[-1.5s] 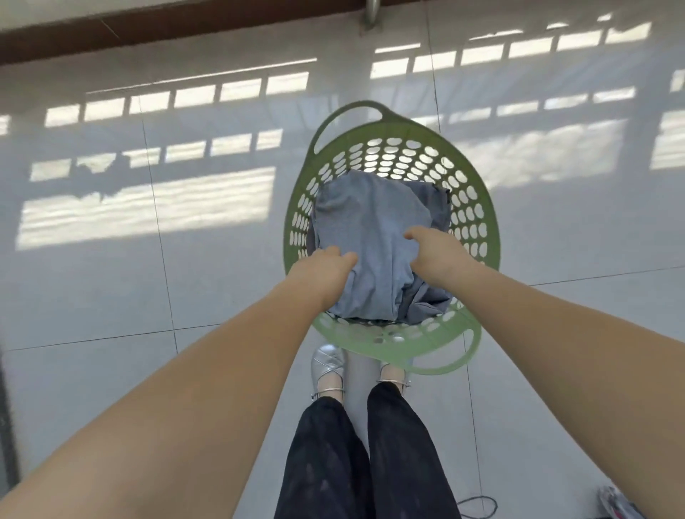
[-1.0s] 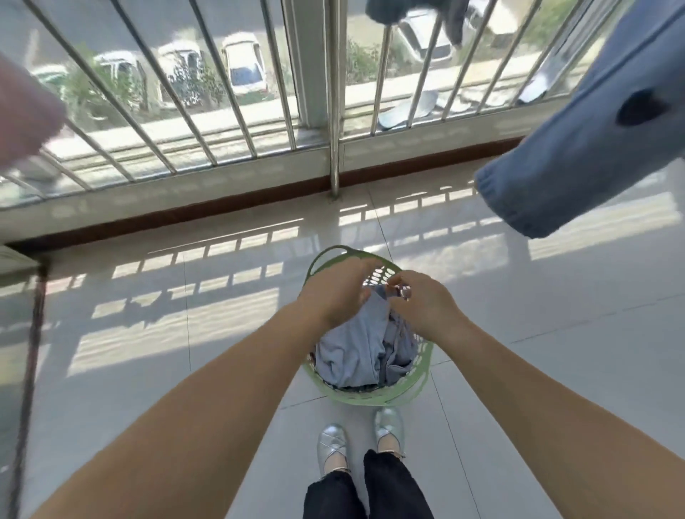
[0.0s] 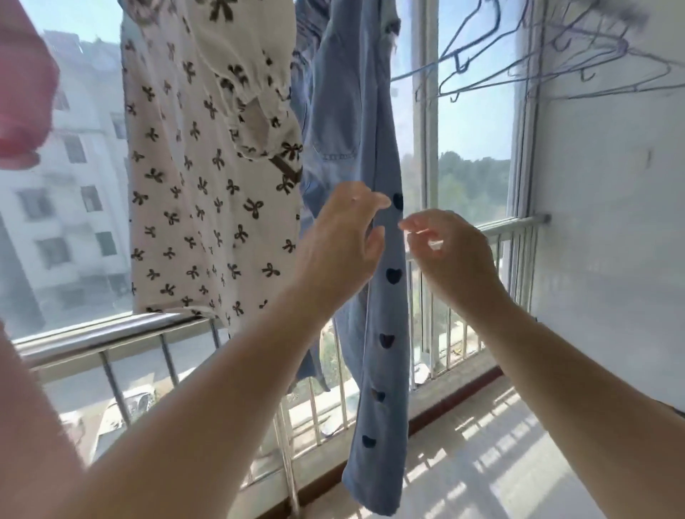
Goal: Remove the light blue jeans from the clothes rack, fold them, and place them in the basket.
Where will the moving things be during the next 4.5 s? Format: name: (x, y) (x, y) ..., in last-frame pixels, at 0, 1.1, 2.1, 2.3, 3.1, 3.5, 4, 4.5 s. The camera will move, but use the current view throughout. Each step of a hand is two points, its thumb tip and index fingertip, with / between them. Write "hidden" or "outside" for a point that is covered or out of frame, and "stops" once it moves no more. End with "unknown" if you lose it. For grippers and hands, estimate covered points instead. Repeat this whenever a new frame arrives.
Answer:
light blue jeans: (359, 214) (369, 142) (355, 136) (367, 133) (389, 186) (413, 301) (440, 399) (431, 423)
blue wire hanger: hidden outside outside outside outside (281, 33) hidden hidden
left hand: (378, 226)/(383, 201) outside outside outside (346, 38)/outside (404, 219)/(400, 212) (395, 389)/(396, 373) (361, 369)/(355, 363)
right hand: (415, 231)/(400, 222) outside outside outside (394, 67)/(419, 57) (390, 219)/(405, 206) (421, 301)/(437, 292) (457, 327)/(457, 308)

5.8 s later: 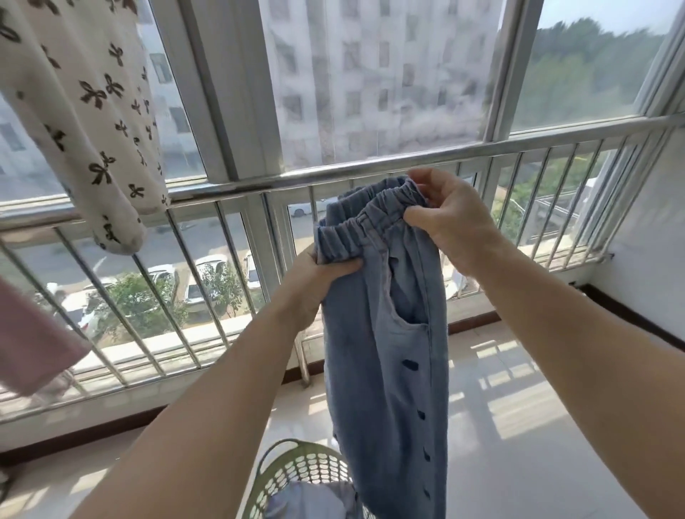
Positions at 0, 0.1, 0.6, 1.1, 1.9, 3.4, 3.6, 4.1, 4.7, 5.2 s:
light blue jeans: (385, 348) (380, 342) (303, 337) (225, 443) (223, 421) (299, 482) (305, 479) outside outside outside
left hand: (362, 265)/(357, 246) (352, 246)/(349, 230) (283, 226)/(277, 205) (184, 367)/(191, 343) (202, 361)/(193, 335) (289, 441)/(287, 418) (293, 438)/(292, 424) outside outside/(299, 516) (231, 419)/(253, 397)
right hand: (399, 215)/(394, 182) (396, 203)/(389, 166) (330, 225)/(331, 209) (266, 342)/(259, 323) (253, 336)/(253, 320) (332, 414)/(326, 406) (336, 417)/(327, 410) outside outside/(320, 510) (261, 425)/(263, 410)

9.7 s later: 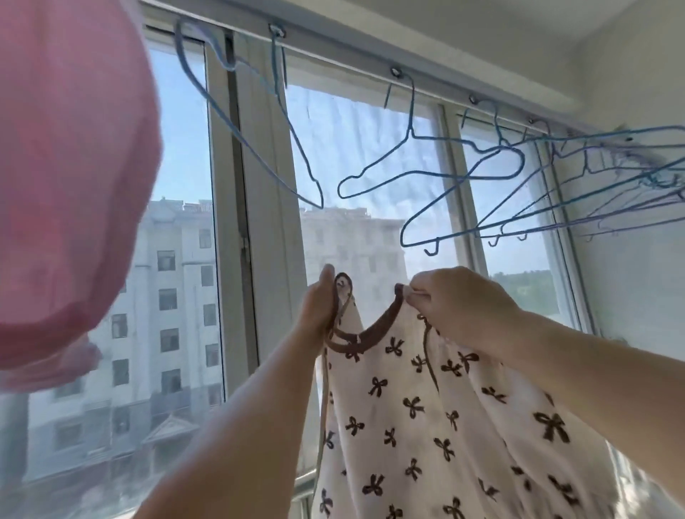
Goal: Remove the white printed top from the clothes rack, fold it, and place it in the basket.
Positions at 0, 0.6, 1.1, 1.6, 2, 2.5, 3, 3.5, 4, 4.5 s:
white bow-print top: (428, 417) outside outside outside outside hidden outside hidden outside hidden
left hand: (333, 264)/(353, 287) outside outside outside outside outside outside outside outside unknown
right hand: (401, 280)/(425, 308) outside outside outside outside outside outside outside outside unknown

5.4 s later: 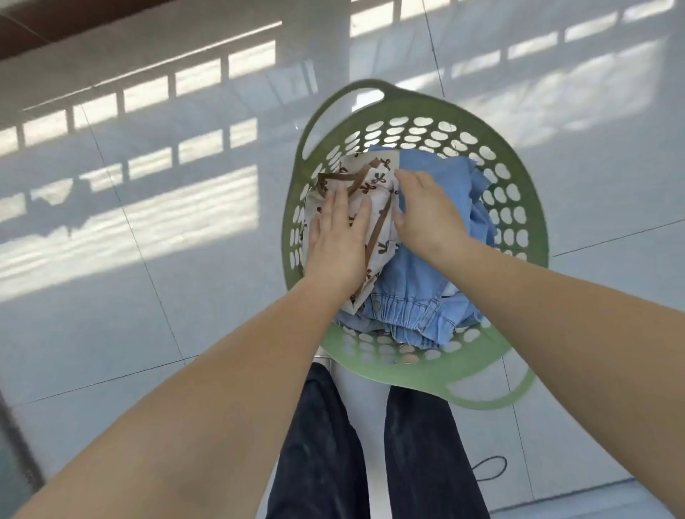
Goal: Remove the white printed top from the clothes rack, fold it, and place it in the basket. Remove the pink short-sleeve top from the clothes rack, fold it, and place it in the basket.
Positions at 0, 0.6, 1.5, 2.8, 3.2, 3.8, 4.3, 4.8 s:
white bow-print top: (359, 225) (358, 425) stops

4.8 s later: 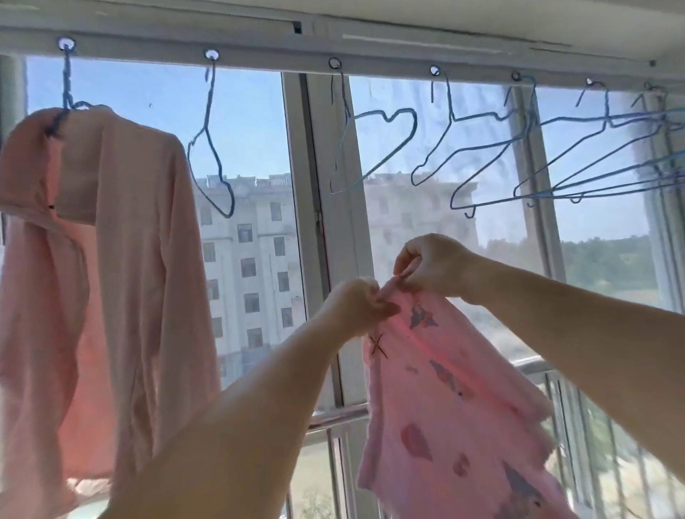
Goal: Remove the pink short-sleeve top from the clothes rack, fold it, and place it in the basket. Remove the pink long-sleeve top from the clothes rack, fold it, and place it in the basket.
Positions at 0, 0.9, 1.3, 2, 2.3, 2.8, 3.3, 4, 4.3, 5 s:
small pink printed garment: (449, 412) outside outside outside outside outside outside outside outside hidden
left hand: (397, 303)/(384, 308) outside outside outside outside outside outside outside outside (197, 370)/(215, 352)
right hand: (400, 285)/(395, 278) outside outside outside outside outside unknown

